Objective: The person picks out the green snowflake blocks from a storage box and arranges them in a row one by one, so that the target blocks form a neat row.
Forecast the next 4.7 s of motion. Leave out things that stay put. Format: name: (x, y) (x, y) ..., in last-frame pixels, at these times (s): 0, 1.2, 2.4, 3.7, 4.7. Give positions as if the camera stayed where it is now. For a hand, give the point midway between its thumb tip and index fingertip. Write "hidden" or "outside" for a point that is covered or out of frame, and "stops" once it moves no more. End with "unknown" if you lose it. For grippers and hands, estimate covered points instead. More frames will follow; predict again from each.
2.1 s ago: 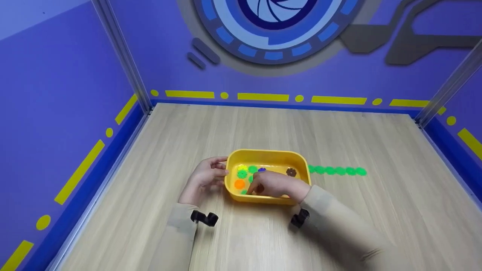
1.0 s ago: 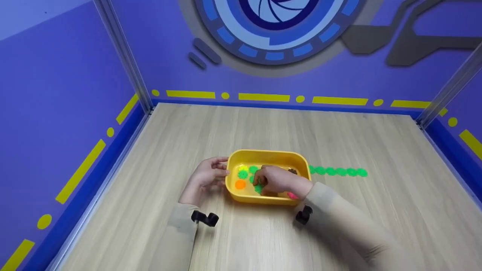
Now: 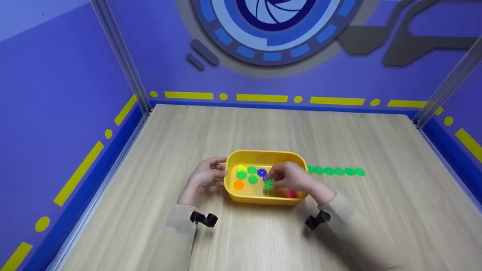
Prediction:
green snowflake block: (269, 184) (294, 170) (346, 153) (371, 164) (370, 171)
right hand: (272, 186) (299, 171) (350, 155) (373, 166) (375, 172)

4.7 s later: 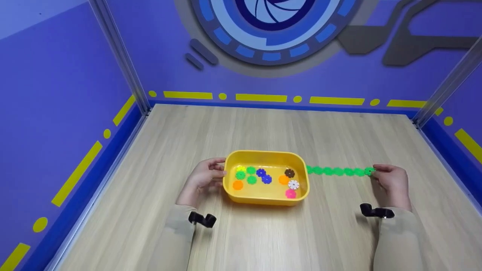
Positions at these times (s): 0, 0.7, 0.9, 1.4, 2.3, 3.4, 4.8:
right hand: (375, 172) (377, 169) (378, 168) (376, 161) (351, 149) (316, 155) (261, 175)

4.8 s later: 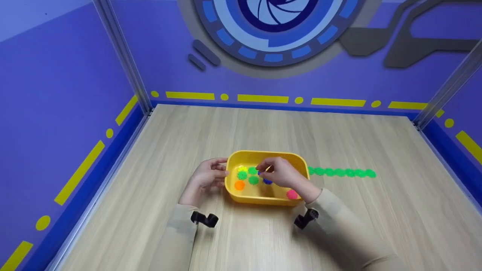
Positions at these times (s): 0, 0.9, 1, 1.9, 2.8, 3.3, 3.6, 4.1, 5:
green snowflake block: (254, 180) (258, 184) (260, 183) (267, 184) (280, 179) (289, 173) (297, 169) (310, 163) (338, 155)
right hand: (262, 176) (259, 187) (259, 187) (270, 184) (284, 178) (293, 174) (302, 169) (315, 163) (344, 155)

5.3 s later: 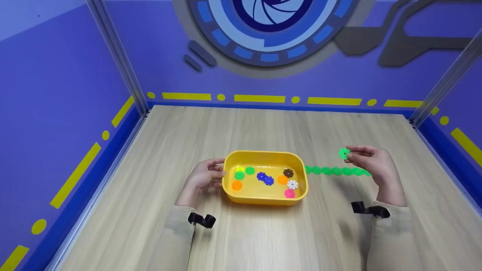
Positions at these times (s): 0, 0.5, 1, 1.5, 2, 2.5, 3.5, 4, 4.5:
green snowflake block: (344, 154) (358, 154) (370, 156) (378, 162) (379, 169) stops
right hand: (350, 153) (361, 154) (373, 159) (381, 165) (385, 172) (384, 174) (387, 172) (382, 164) (378, 155)

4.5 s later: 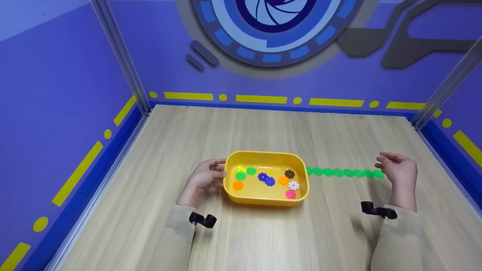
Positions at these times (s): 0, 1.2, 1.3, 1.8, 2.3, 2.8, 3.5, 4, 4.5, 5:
green snowflake block: (252, 171) (252, 171) (252, 171) (252, 171) (252, 171) (252, 171) (252, 171) (251, 172) (255, 182) (257, 183)
right hand: (379, 157) (330, 152) (327, 152) (313, 155) (294, 157) (277, 161) (259, 169) (255, 176) (254, 183) (256, 184)

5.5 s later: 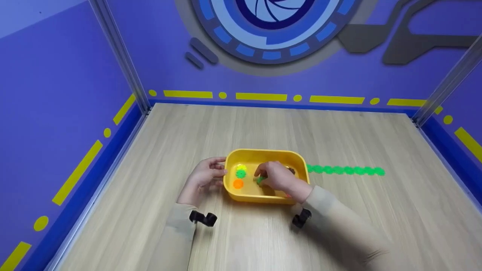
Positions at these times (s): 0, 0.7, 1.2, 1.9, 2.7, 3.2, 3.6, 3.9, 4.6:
green snowflake block: (260, 180) (269, 178) (278, 175) (291, 169) (313, 159) (332, 153) (348, 152) (362, 153) (386, 162)
right hand: (260, 182) (273, 178) (283, 175) (296, 169) (318, 158) (337, 153) (353, 152) (365, 153) (390, 164)

